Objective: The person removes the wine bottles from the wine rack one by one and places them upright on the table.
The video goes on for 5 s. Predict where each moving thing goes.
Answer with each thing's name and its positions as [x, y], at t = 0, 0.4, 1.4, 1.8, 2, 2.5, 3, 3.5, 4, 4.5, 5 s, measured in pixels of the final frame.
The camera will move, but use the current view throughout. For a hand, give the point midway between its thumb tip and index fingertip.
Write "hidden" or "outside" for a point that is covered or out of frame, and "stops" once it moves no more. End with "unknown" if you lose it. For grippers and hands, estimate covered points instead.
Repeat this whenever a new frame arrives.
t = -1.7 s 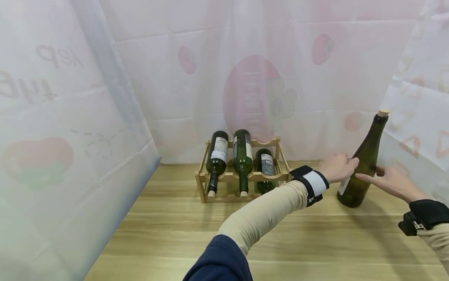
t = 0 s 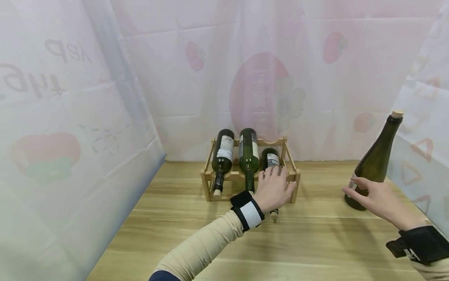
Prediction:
left hand: [284, 174] [280, 175] [267, 175] [263, 176] [262, 177] [256, 179] [247, 178] [244, 177] [246, 180] stops
right hand: [340, 184] [330, 183] [305, 178] [297, 175] [294, 174] [286, 172] stops

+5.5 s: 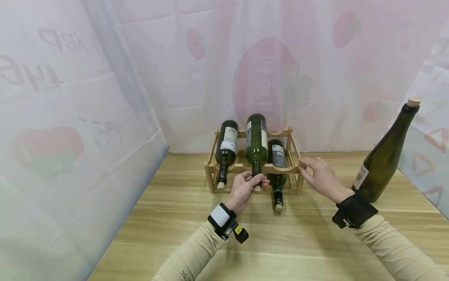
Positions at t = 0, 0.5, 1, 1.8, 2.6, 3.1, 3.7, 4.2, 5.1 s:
green wine bottle with grey and cream labels: [257, 145] [263, 146] [272, 149] [274, 152] [282, 152] [287, 153] [294, 154] [299, 155] [302, 156]
left hand: [256, 173] [262, 177] [270, 182] [278, 183] [289, 187] [296, 188] [304, 189] [309, 190] [314, 191]
right hand: [292, 164] [279, 155] [267, 146] [268, 148] [277, 148] [282, 150] [289, 151] [293, 151] [296, 152]

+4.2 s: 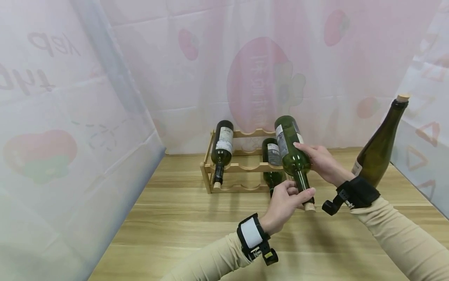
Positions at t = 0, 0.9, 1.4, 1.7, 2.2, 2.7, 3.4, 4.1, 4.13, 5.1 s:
green wine bottle with grey and cream labels: [293, 153] [295, 154] [297, 154] [297, 154] [299, 153] [302, 155] [305, 154] [307, 156] [307, 156] [317, 158]
left hand: [303, 187] [308, 188] [310, 189] [310, 190] [308, 190] [311, 192] [315, 192] [317, 194] [318, 194] [329, 196]
right hand: [287, 149] [290, 150] [293, 150] [294, 150] [306, 149] [301, 159] [308, 155] [308, 154] [308, 154] [320, 155]

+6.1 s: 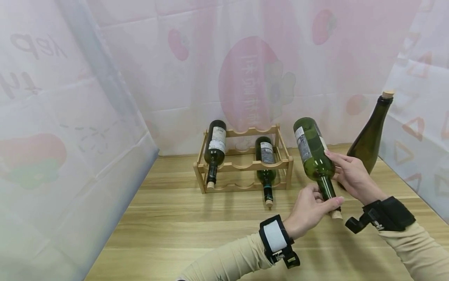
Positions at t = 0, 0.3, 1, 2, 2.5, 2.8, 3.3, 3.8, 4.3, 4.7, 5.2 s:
green wine bottle with grey and cream labels: [314, 156] [315, 157] [318, 157] [321, 163] [320, 164] [318, 164] stops
left hand: [330, 195] [331, 196] [332, 195] [326, 195] [314, 196] [318, 195] [315, 188] [312, 182] [313, 177] [310, 172] [309, 166]
right hand: [318, 153] [320, 154] [322, 155] [318, 160] [317, 160] [314, 160] [313, 162] [312, 163] [313, 163] [311, 165] [309, 165]

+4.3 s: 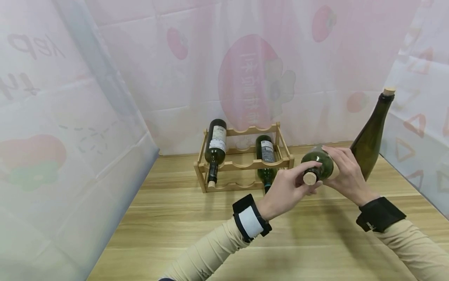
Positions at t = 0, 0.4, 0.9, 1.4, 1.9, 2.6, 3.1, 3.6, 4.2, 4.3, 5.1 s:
green wine bottle with grey and cream labels: [317, 164] [317, 165] [317, 163] [319, 163] [320, 162] [325, 164] [329, 165] [332, 163] [334, 161] stops
left hand: [314, 175] [312, 170] [310, 165] [309, 160] [311, 157] [319, 160] [325, 160] [327, 154] [332, 145] [333, 144] [337, 138]
right hand: [314, 162] [312, 163] [310, 164] [309, 164] [309, 164] [315, 167] [319, 169] [321, 169] [323, 166] stops

